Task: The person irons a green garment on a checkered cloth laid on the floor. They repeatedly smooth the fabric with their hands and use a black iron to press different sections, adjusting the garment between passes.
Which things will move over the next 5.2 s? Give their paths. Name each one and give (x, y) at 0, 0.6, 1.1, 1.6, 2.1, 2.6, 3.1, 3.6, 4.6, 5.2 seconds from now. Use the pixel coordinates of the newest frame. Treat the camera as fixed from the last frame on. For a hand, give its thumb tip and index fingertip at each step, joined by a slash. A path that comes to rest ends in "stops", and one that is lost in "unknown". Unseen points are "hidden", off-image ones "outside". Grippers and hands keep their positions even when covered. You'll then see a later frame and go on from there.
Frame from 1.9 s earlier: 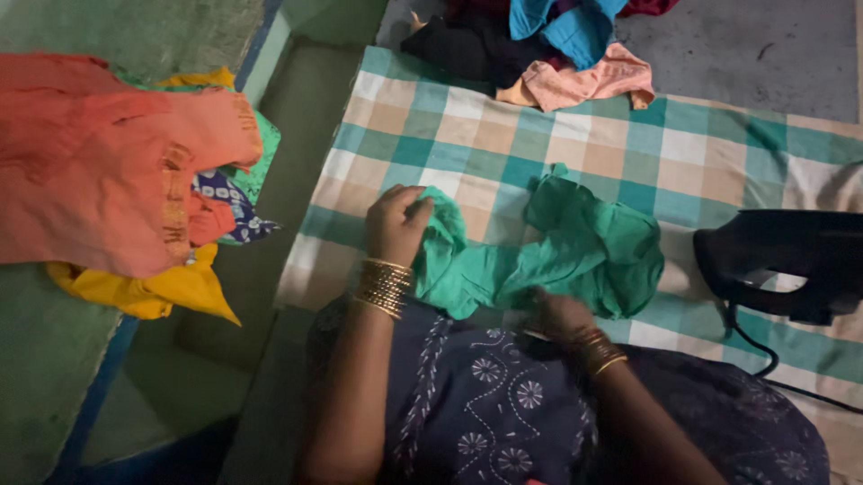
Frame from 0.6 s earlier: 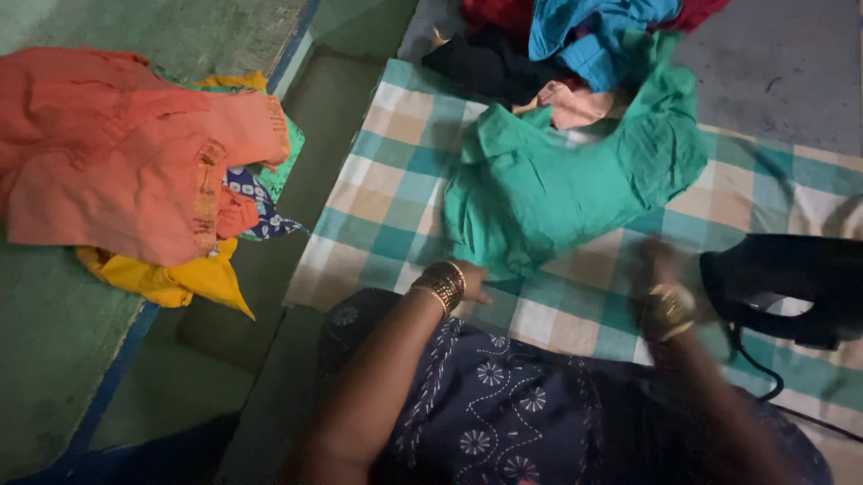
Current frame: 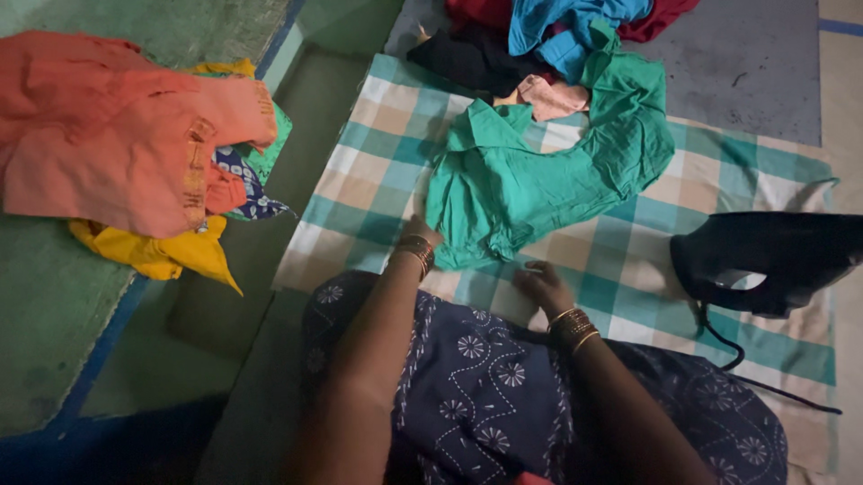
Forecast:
left hand: (443, 238)/(423, 223) (434, 242)/(428, 233) (445, 244)/(440, 224) (465, 218)/(455, 215) (458, 227)/(448, 225) (453, 224)/(452, 224) (466, 215)/(468, 212) (461, 189)/(466, 161) (501, 210)/(530, 175) (460, 206)/(444, 201)
right hand: (530, 277)/(529, 266) (519, 257)/(522, 243) (596, 245)/(595, 249) (490, 288)/(491, 274) (472, 301)/(470, 297) (470, 306)/(461, 298) (518, 257)/(518, 243) (504, 260)/(532, 221) (524, 257)/(561, 215) (549, 238)/(567, 210)

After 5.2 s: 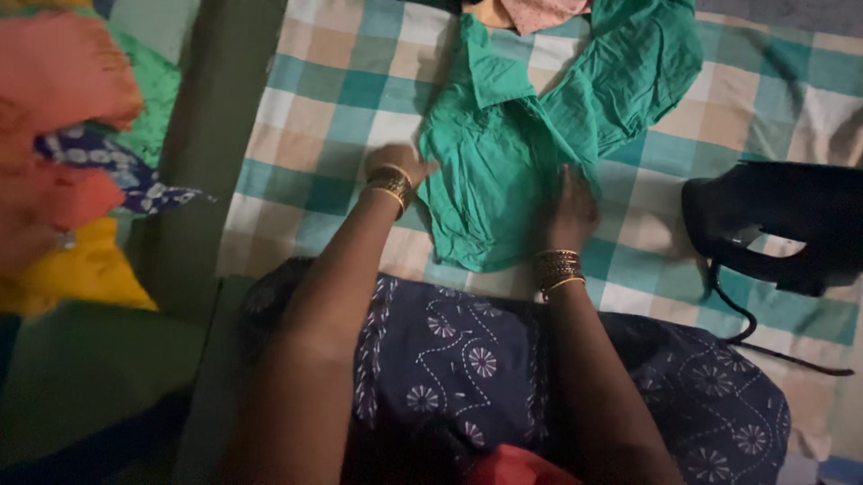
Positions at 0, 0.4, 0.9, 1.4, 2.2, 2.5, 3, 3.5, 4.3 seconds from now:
green blouse: (560, 135) (563, 131) (565, 126) (563, 124) (565, 127) (563, 130) (559, 145) (553, 124) (545, 121)
black electric iron: (778, 218) (778, 218) (778, 218) (778, 218) (814, 203) (814, 220) (751, 178) (517, 229) (493, 217)
left hand: (433, 164)/(413, 158) (413, 173)/(405, 171) (518, 221)/(524, 174) (518, 244)/(526, 192) (454, 238)/(456, 234) (457, 249)/(456, 246) (449, 279)/(418, 205) (439, 262)/(409, 201) (408, 203)/(408, 209)
right hand: (542, 199)/(564, 165) (460, 283)/(451, 275) (601, 202)/(608, 188) (586, 196)/(603, 182) (762, 231)/(821, 236) (764, 221)/(812, 227) (744, 221)/(776, 212) (522, 225)/(555, 208) (494, 205)/(511, 168)

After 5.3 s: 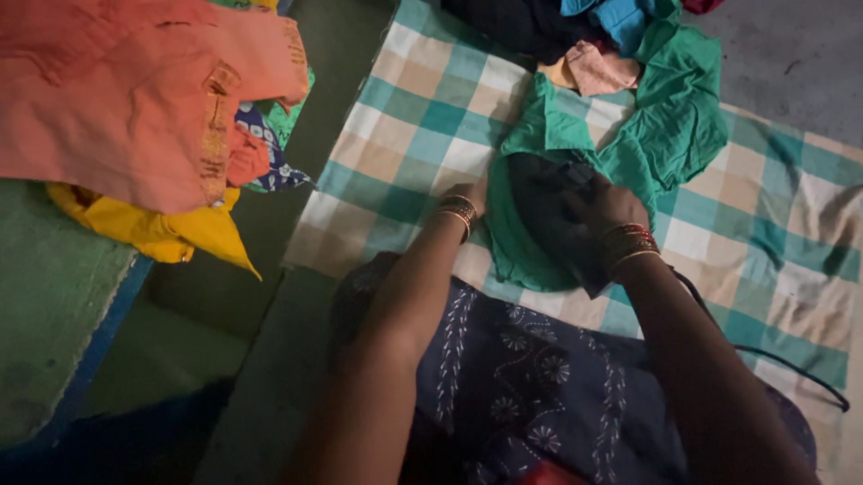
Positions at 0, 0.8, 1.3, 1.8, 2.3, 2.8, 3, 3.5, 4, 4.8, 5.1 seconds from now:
green blouse: (623, 162) (613, 172) (617, 174) (622, 180) (610, 175) (608, 176) (613, 173) (612, 173) (623, 167) (615, 170) (633, 163)
black electric iron: (564, 216) (571, 264) (556, 258) (573, 287) (552, 275) (558, 253) (563, 258) (566, 245) (565, 226) (584, 256) (608, 231)
left hand: (477, 196)/(475, 194) (468, 193)/(484, 156) (473, 201)/(469, 197) (521, 288)/(514, 280) (474, 189)/(468, 186) (466, 199)/(458, 198) (468, 207)/(461, 201) (478, 222)/(475, 212) (484, 217)/(475, 208) (491, 235)/(479, 220) (514, 245)/(512, 228)
right hand: (564, 197)/(590, 183) (574, 257)/(584, 236) (552, 247)/(566, 226) (556, 284)/(567, 253) (552, 267)/(561, 242) (554, 247)/(577, 232) (566, 240)/(584, 225) (571, 228)/(588, 213) (572, 212)/(586, 195) (593, 239)/(609, 222) (614, 210)/(634, 199)

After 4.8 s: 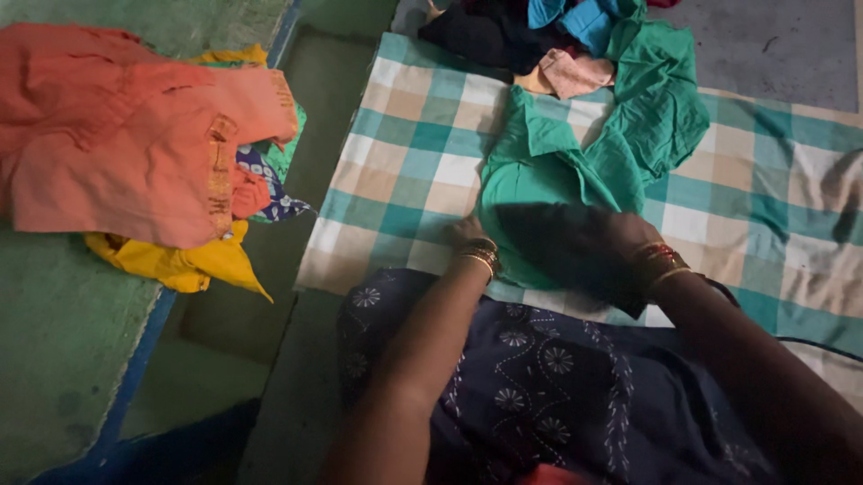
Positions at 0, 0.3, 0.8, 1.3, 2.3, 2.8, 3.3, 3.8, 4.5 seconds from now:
green blouse: (596, 164) (614, 156) (595, 166) (597, 173) (600, 169) (600, 176) (595, 183) (589, 181) (563, 167)
black electric iron: (573, 249) (598, 225) (623, 275) (683, 269) (591, 241) (690, 261) (803, 203) (838, 183) (829, 272)
left hand: (486, 241)/(474, 229) (512, 248)/(509, 233) (529, 305)/(526, 303) (514, 254)/(514, 249) (478, 192)/(460, 187) (498, 250)/(481, 229) (484, 237)/(470, 228) (474, 225)/(469, 221) (390, 189)/(385, 194)
right hand: (577, 231)/(592, 213) (595, 201)/(614, 188) (619, 261)/(625, 240) (694, 269)/(699, 249) (581, 249)/(584, 225) (660, 264)/(681, 240) (790, 235)/(821, 233) (786, 238)/(813, 231) (754, 270)/(785, 282)

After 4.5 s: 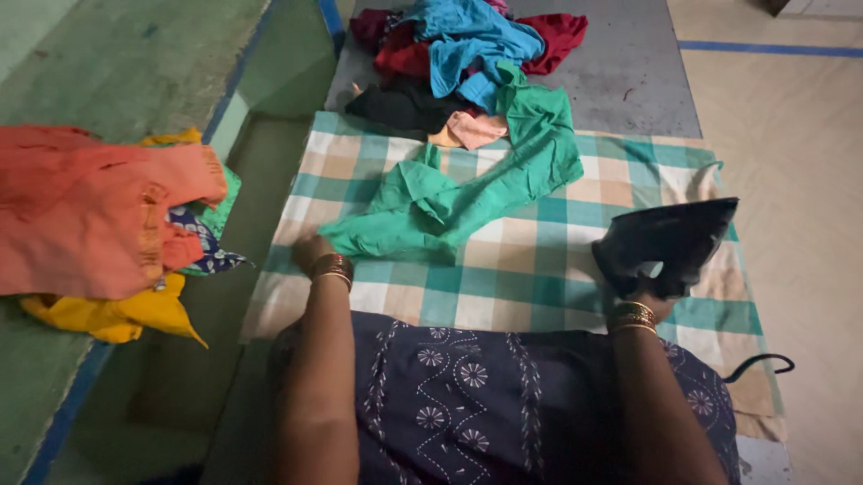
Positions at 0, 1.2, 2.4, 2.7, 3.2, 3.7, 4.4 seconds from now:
green blouse: (472, 195) (481, 201) (431, 221) (411, 222) (363, 67) (477, 210) (480, 215)
black electric iron: (663, 245) (636, 231) stops
left hand: (318, 234)/(316, 240) (451, 253)/(445, 243) (364, 233)/(351, 232) (303, 193)/(282, 180) (268, 125)/(255, 83) (404, 298)/(408, 297) (402, 300)/(400, 296)
right hand: (642, 259)/(671, 266) (492, 279)/(498, 267) (461, 249)/(458, 234) (531, 215)/(526, 216) (572, 76)/(572, 70) (565, 166)/(558, 156) (480, 281)/(476, 268)

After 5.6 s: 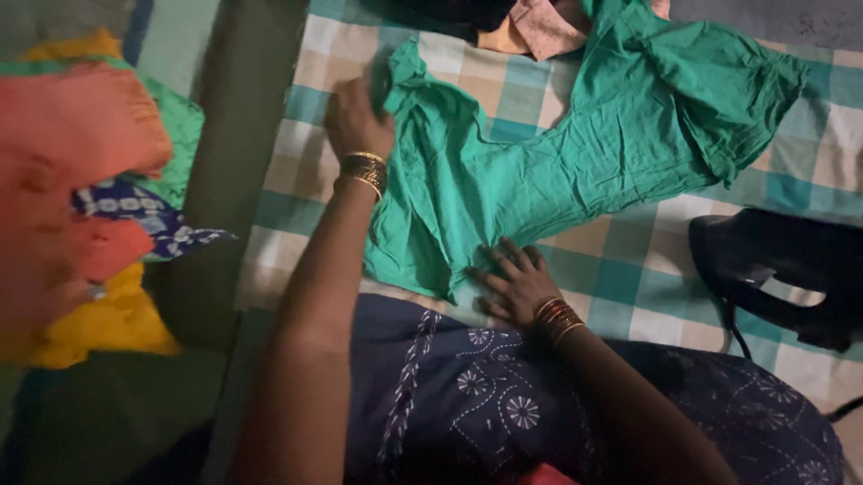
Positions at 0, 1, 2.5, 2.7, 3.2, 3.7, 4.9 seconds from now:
green blouse: (553, 175) (543, 183) (515, 181) (529, 185) (538, 181) (544, 161) (556, 126)
black electric iron: (782, 269) (782, 269) (782, 269) (838, 293) (770, 212) (456, 282) (454, 220)
left hand: (393, 113)/(371, 93) (433, 198)/(420, 174) (453, 242)/(437, 229) (441, 228)/(422, 214) (420, 204)/(402, 182) (398, 186)/(392, 172) (404, 173)/(398, 155)
right hand: (480, 305)/(468, 268) (481, 300)/(470, 264) (695, 250)/(695, 246) (762, 260)/(765, 256) (734, 227)/(764, 226) (518, 254)/(557, 220) (496, 195)/(523, 173)

